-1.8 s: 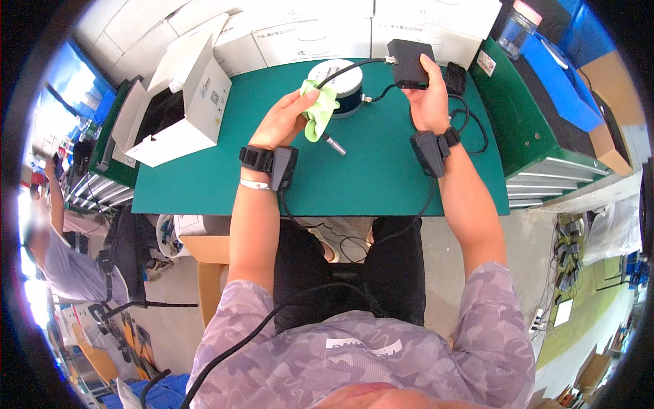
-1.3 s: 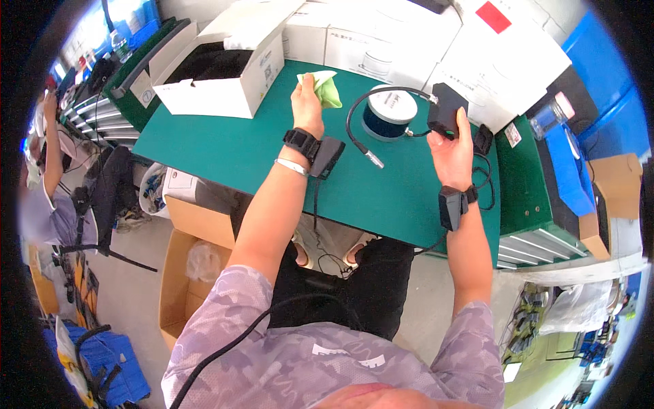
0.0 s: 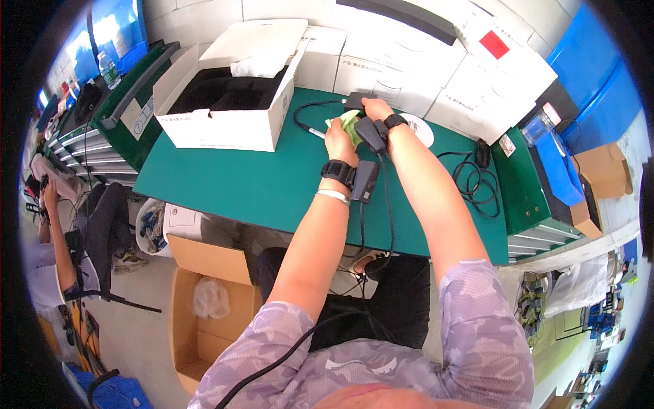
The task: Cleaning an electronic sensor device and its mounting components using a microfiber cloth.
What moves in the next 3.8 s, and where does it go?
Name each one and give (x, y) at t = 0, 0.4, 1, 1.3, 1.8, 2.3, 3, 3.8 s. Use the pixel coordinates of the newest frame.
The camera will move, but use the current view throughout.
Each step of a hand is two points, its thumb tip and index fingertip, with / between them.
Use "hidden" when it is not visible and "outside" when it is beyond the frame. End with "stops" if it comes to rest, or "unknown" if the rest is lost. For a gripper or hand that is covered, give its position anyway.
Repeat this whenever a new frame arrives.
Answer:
green microfiber cloth: (347, 124) (350, 117) (364, 128) (369, 128) (376, 126) (384, 124) (348, 118) (350, 118)
left hand: (339, 117)/(350, 117) (341, 113)/(351, 116) (350, 116)/(360, 118) (362, 115)/(367, 119) (384, 122)/(384, 121) (389, 122)/(388, 115) (395, 114)/(375, 98) (420, 148)/(415, 106)
right hand: (359, 109)/(360, 106) (359, 100)/(357, 104) (407, 97)/(402, 91) (448, 136)/(446, 129) (430, 156)/(434, 144) (428, 157)/(433, 143) (427, 156)/(434, 143) (439, 147)/(429, 157)

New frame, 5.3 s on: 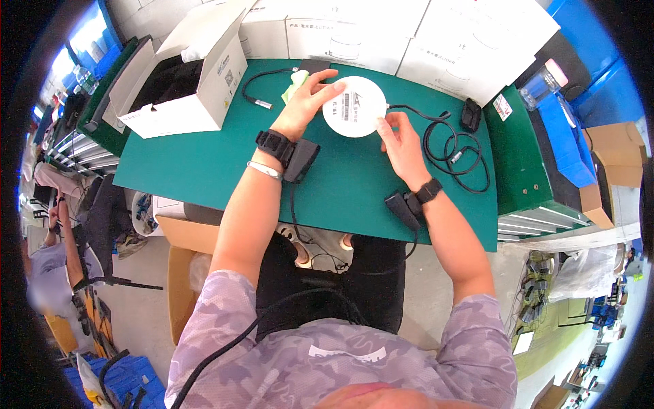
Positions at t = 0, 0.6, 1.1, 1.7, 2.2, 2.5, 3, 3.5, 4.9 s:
cylindrical lidar sensor: (355, 106) (351, 128) (348, 131) (356, 122) (364, 109) (360, 101) (360, 102) (359, 108) (365, 108)
left hand: (339, 85)/(338, 74) (345, 109)/(355, 80) (322, 70)/(347, 72) (347, 99)/(351, 75) (347, 93)/(345, 81) (341, 84)/(340, 84) (339, 84)/(342, 86) (335, 83)/(342, 96) (343, 85)/(344, 87)
right hand: (376, 123)/(386, 126) (362, 147)/(377, 114) (358, 155)/(374, 117) (368, 131)/(374, 117) (394, 109)/(377, 118) (398, 104)/(378, 111) (394, 106)/(378, 117) (402, 104)/(385, 115) (398, 106)/(389, 113)

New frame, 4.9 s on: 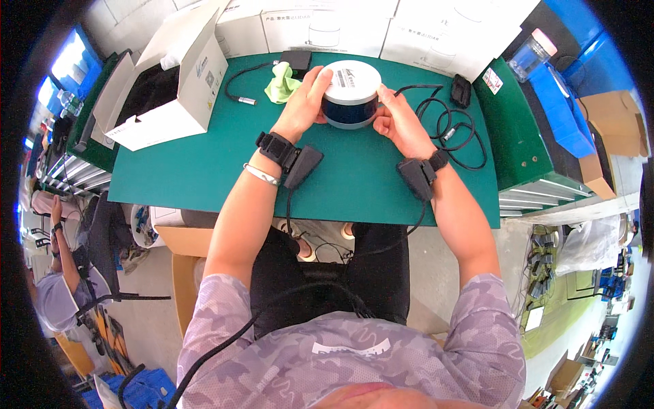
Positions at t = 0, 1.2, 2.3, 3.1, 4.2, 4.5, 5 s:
cylindrical lidar sensor: (350, 93) (345, 83) (341, 81) (339, 79) (344, 83) stops
left hand: (325, 72)/(327, 74) (341, 114)/(322, 51) (335, 107)/(334, 54) (333, 108)/(330, 53) (339, 110)/(339, 57) stops
right hand: (384, 87)/(377, 95) (397, 84)/(377, 94) (397, 89)/(381, 89) (398, 87)/(385, 83) (379, 97)/(378, 99) stops

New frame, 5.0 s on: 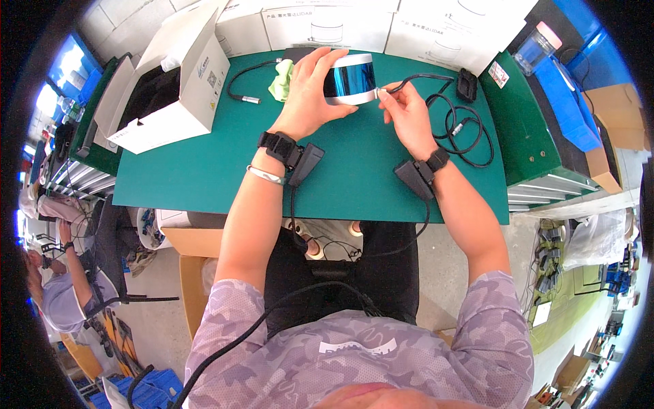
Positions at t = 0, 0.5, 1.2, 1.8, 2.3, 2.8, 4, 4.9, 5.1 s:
left hand: (347, 106)/(344, 52) (348, 106)/(345, 52) (348, 111)/(345, 50) (351, 111)/(345, 53) (351, 111)/(346, 55) (345, 109)/(340, 53) (338, 112)/(336, 57) (306, 84)/(305, 57) (303, 90)/(300, 68)

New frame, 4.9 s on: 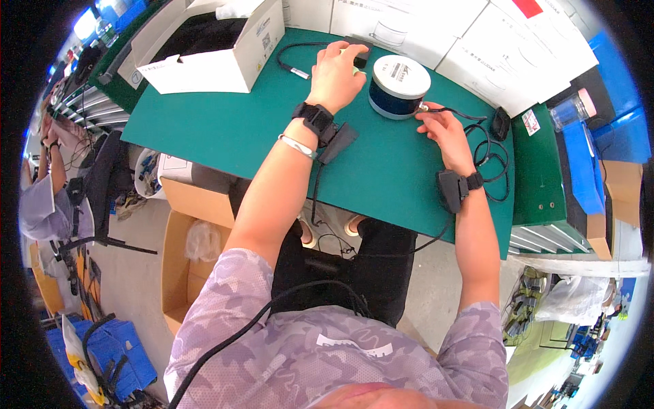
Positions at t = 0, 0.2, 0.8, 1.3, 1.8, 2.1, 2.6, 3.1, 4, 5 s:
green microfiber cloth: (347, 61) (347, 61) (346, 52) (307, 182) (321, 245) (345, 259) (346, 287) (307, 249) (330, 291) (364, 307)
long black sensor cable: (486, 155) (486, 155) (486, 155) (486, 155) (484, 163) (451, 215) (429, 240) (404, 228) (414, 240) (418, 258)
left hand: (358, 76)/(366, 50) (352, 80)/(354, 58) (345, 56)/(343, 44) (288, 182)/(299, 165) (304, 238)/(321, 225) (334, 255)/(349, 243) (344, 284)/(355, 271) (295, 238)/(315, 233) (328, 281)/(339, 278) (355, 309)/(357, 299)
right hand: (428, 117)/(424, 108) (426, 120)/(428, 102) (421, 115)/(426, 100) (476, 159)/(486, 144) (489, 210)/(491, 203) (385, 266)/(387, 236) (351, 298)/(351, 269) (345, 309)/(332, 300) (350, 300)/(355, 292) (379, 301)/(378, 291)

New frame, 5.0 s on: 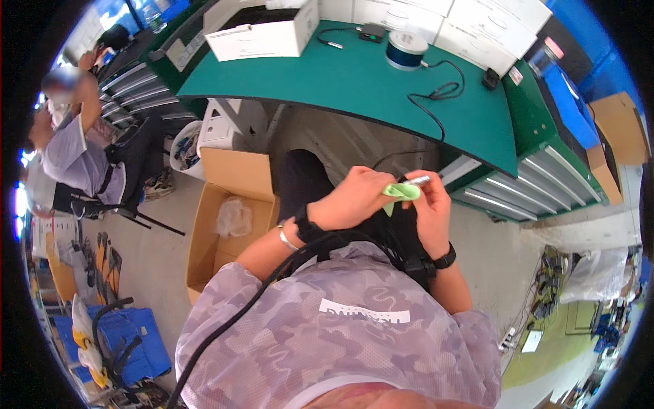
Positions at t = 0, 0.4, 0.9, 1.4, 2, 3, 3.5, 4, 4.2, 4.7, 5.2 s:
green microfiber cloth: (400, 193) (407, 187) (406, 191) (441, 211) (430, 146) (411, 174) (359, 87) (346, 80) (348, 78) (340, 65) (339, 65)
long black sensor cable: (429, 100) (431, 99) (437, 104) (448, 108) (460, 101) (448, 111) (463, 104) (450, 93) stops
left hand: (391, 200)/(392, 192) (399, 187)/(398, 185) (395, 186)/(403, 185) (426, 204)/(432, 197) (421, 142)/(437, 145) (398, 167)/(416, 162) (352, 88)/(360, 76) (346, 81)/(341, 70) (347, 80)/(341, 69) (346, 66)/(327, 55) (344, 68)/(324, 53)
right hand: (412, 186)/(409, 177) (500, 190)/(493, 182) (486, 198)/(476, 208) (474, 204)/(460, 208) (512, 193)/(499, 199) (504, 171)/(495, 172) (528, 124)/(521, 125) (488, 77)/(492, 86) (487, 70)/(486, 72) (490, 76)/(489, 74) (486, 86)/(492, 77)

